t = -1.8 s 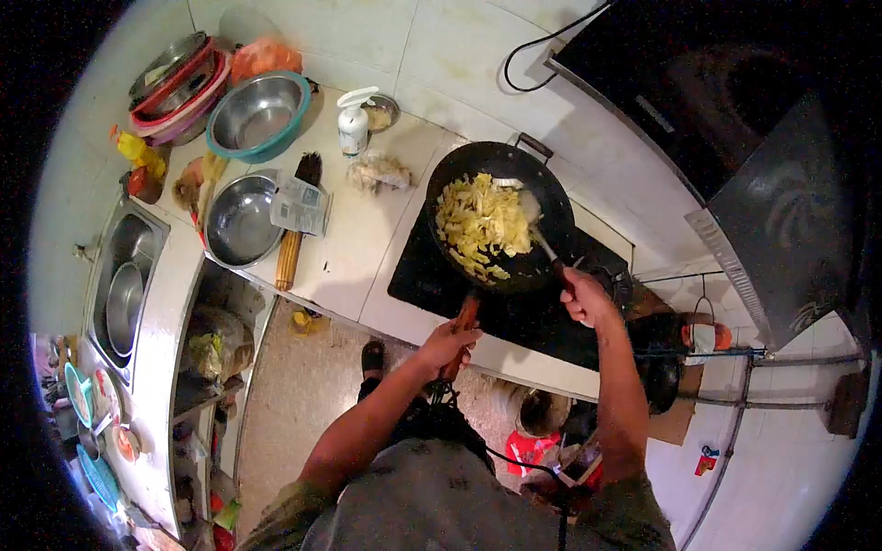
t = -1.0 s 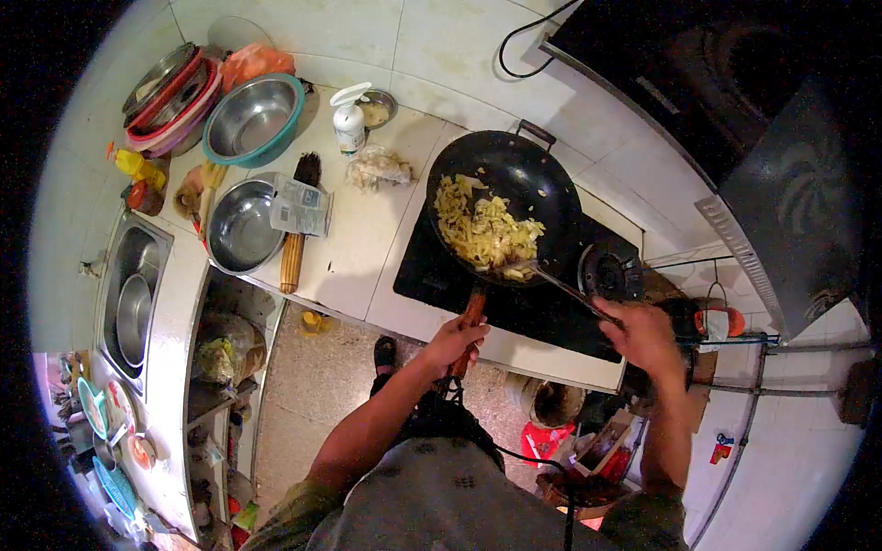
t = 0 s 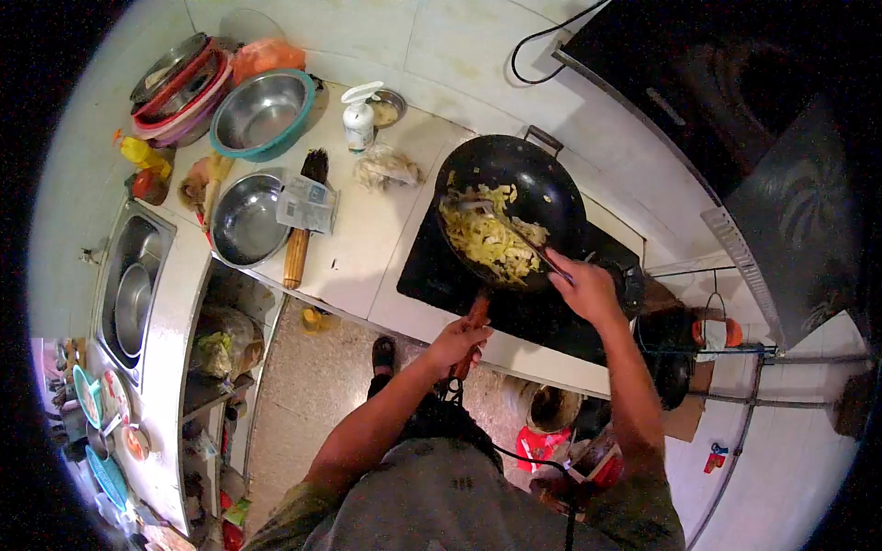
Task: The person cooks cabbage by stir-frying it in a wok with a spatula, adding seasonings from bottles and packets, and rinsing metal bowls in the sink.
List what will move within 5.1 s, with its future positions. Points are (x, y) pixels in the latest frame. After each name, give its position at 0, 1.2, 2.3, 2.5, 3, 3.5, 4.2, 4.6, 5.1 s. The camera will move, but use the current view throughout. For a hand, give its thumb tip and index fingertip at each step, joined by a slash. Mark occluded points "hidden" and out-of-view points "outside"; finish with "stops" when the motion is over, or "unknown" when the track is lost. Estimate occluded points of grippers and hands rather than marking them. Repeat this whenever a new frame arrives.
long metal spatula: (521, 237) (558, 245) (667, 288) (669, 302) (568, 238) (567, 280) (558, 215) (538, 261) (589, 244)
left hand: (492, 329)/(488, 329) (490, 329)/(488, 327) (522, 319)/(517, 319) (505, 363)/(497, 364) (489, 331)/(477, 325) (476, 333)/(468, 322) stops
right hand: (553, 277)/(552, 250) (585, 288)/(589, 271) (656, 361)/(663, 340) (653, 377)/(664, 355) (574, 276)/(576, 265) (615, 323)/(611, 298) (573, 244)/(568, 242) (595, 305)/(588, 279) (603, 291)/(601, 292)

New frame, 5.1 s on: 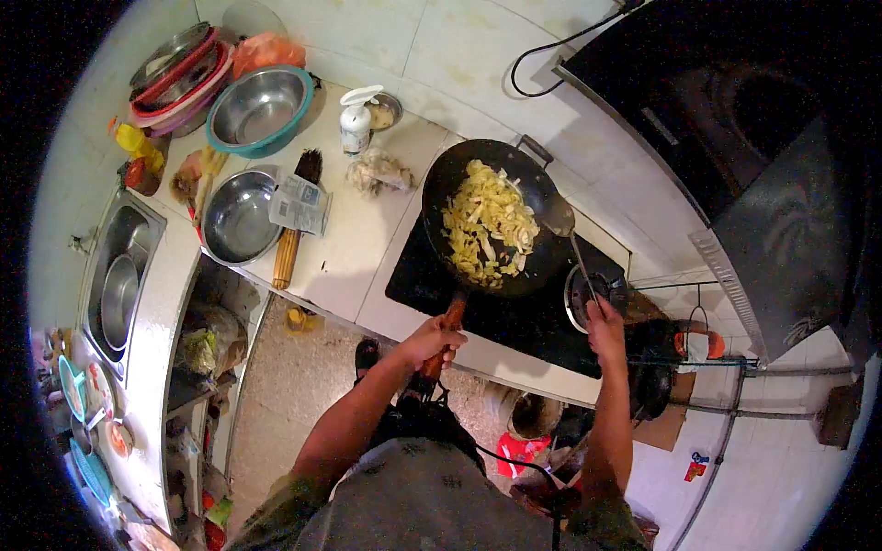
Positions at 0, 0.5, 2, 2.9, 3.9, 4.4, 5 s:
long metal spatula: (577, 258) (528, 236) (537, 278) (554, 299) (532, 276) stops
stainless steel bowl: (241, 216) (241, 216) (241, 216) (241, 216) (242, 217) (195, 206) (384, 160)
left hand: (465, 340)/(458, 331) (464, 342)/(457, 334) (463, 338)/(457, 332) (257, 448)/(262, 439) (229, 249)/(236, 259) (174, 252)/(172, 243) (327, 210)/(323, 193)
right hand: (589, 303)/(587, 304) (536, 264)/(532, 259) (584, 323)/(583, 295) (592, 344)/(594, 321) (307, 323)/(312, 302) (272, 332)/(277, 317) (397, 410)/(397, 392)

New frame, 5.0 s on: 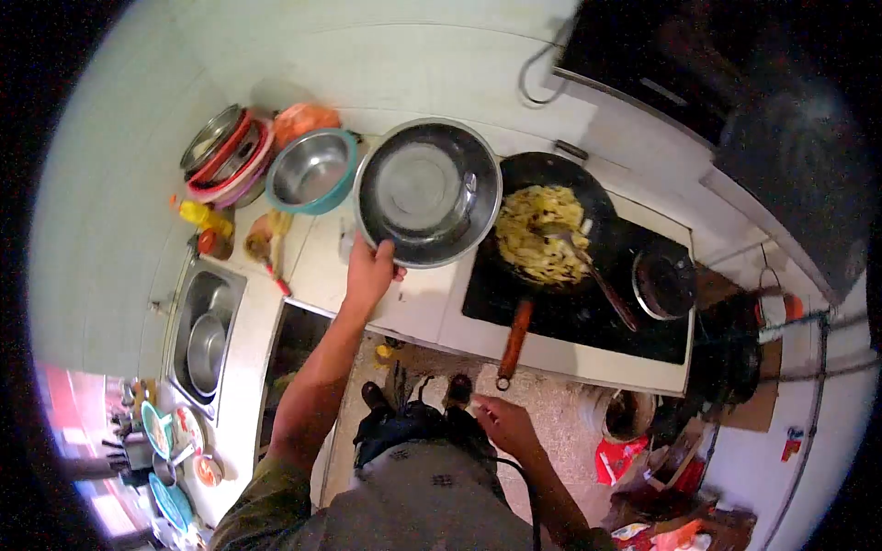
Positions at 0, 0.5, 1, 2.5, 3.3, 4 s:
long metal spatula: (591, 269) (591, 269) (591, 269) (624, 247) (620, 271) (601, 286)
stainless steel bowl: (427, 191) (577, 185) (511, 147) (311, 259) stops
left hand: (387, 241)/(382, 228) (523, 209)/(530, 155) (462, 187)/(438, 147) (429, 351)/(431, 345) (539, 344)/(540, 337) (538, 343)/(539, 341)
right hand: (476, 412)/(476, 396) (526, 420)/(523, 408) (514, 417)/(515, 402) (641, 287)/(643, 276) (663, 298)/(657, 279) (635, 314)/(631, 294)

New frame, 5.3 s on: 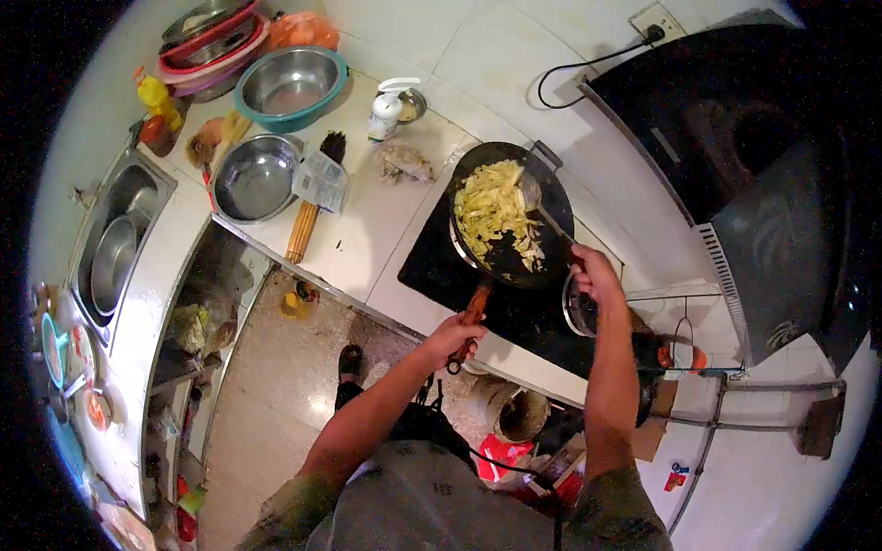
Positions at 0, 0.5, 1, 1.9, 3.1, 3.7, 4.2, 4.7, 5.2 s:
black wok with wooden handle: (510, 215) (516, 215) (521, 217) (522, 217) (521, 215) (524, 216) stops
long metal spatula: (554, 226) (530, 245) (573, 256) (565, 276) (555, 247) (569, 270) (544, 250) (571, 257) (551, 291)
right hand: (576, 247)/(573, 250) (559, 286)/(561, 261) (589, 293)/(592, 278) (601, 315)/(598, 293) (579, 266)/(568, 265) (609, 317)/(605, 295) (554, 293)/(558, 274) (585, 292)/(589, 280) (572, 325)/(574, 307)

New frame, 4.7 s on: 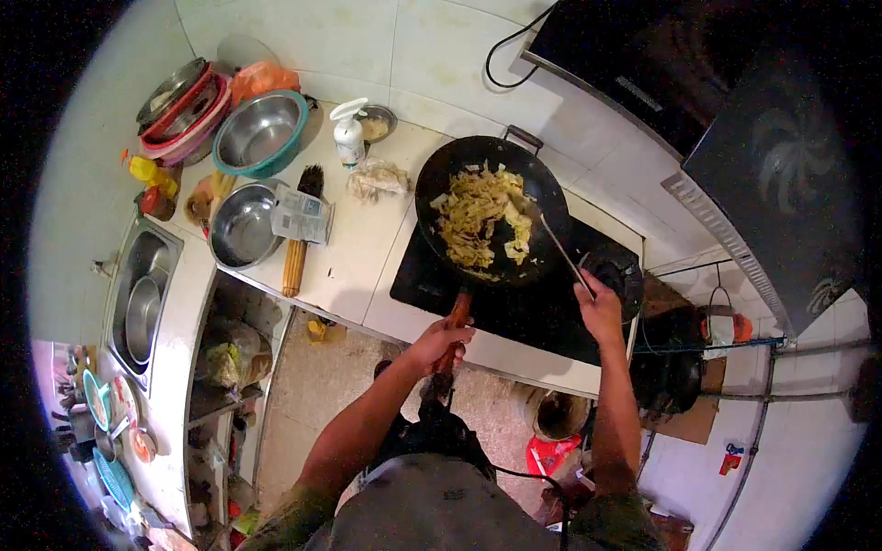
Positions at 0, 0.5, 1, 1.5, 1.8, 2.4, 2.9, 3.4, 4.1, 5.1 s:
black wok with wooden handle: (492, 211) (492, 210) (493, 209) (490, 245) (493, 238) (495, 227) (484, 220) (485, 215) stops
long metal spatula: (555, 244) (529, 287) (542, 286) (601, 299) (614, 300) (596, 302) (531, 282) (537, 274) (523, 266) (524, 263)
left hand: (472, 331)/(472, 323) (472, 330)/(472, 324) (472, 329)/(472, 324) (469, 386)/(460, 391) (469, 390)/(460, 399) (484, 360)/(477, 358) (471, 349)/(461, 344) (468, 338)/(461, 336) (312, 391)/(320, 389) (302, 425)/(307, 425)
right hand: (577, 282)/(582, 266) (559, 323)/(561, 301) (562, 330)/(569, 305) (606, 371)/(612, 350) (621, 388)/(627, 366) (607, 386)/(614, 366) (557, 331)/(561, 313) (564, 319)/(565, 293) (554, 318)/(555, 291) (525, 295)/(535, 278)

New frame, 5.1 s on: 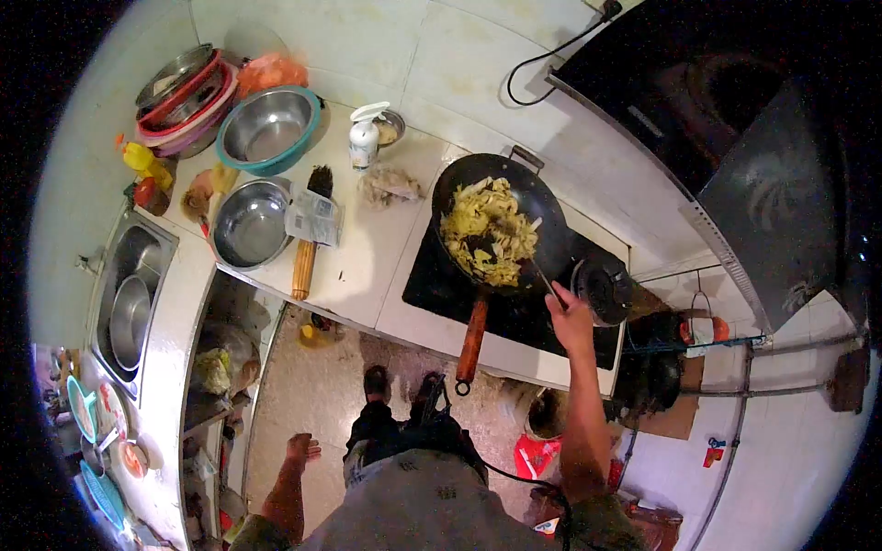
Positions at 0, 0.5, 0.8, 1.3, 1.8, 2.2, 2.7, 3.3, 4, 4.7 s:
stainless steel bowl: (252, 223) (252, 223) (252, 223) (254, 224) (206, 254) (127, 310) (124, 293) (124, 296) (155, 298) (332, 242)
printed plastic seasoning packet: (314, 218) (314, 218) (319, 214) (252, 215) hidden hidden hidden hidden hidden hidden
left hand: (306, 434)/(310, 434) (292, 282)/(278, 278) (300, 222)/(295, 223) (260, 243)/(254, 252) (160, 287)/(162, 282) (109, 338)/(107, 341) (107, 324)/(104, 329) (109, 328)/(105, 333) (121, 328)/(123, 322) (296, 270)/(298, 258)
right hand: (545, 299)/(551, 283) (555, 328)/(566, 307) (573, 320)/(589, 301) (284, 268)/(287, 254) (102, 227)/(105, 219) (81, 257)/(82, 244) (83, 266)/(78, 267) (81, 268)/(75, 264) (174, 281)/(177, 252) (562, 324)/(576, 305)

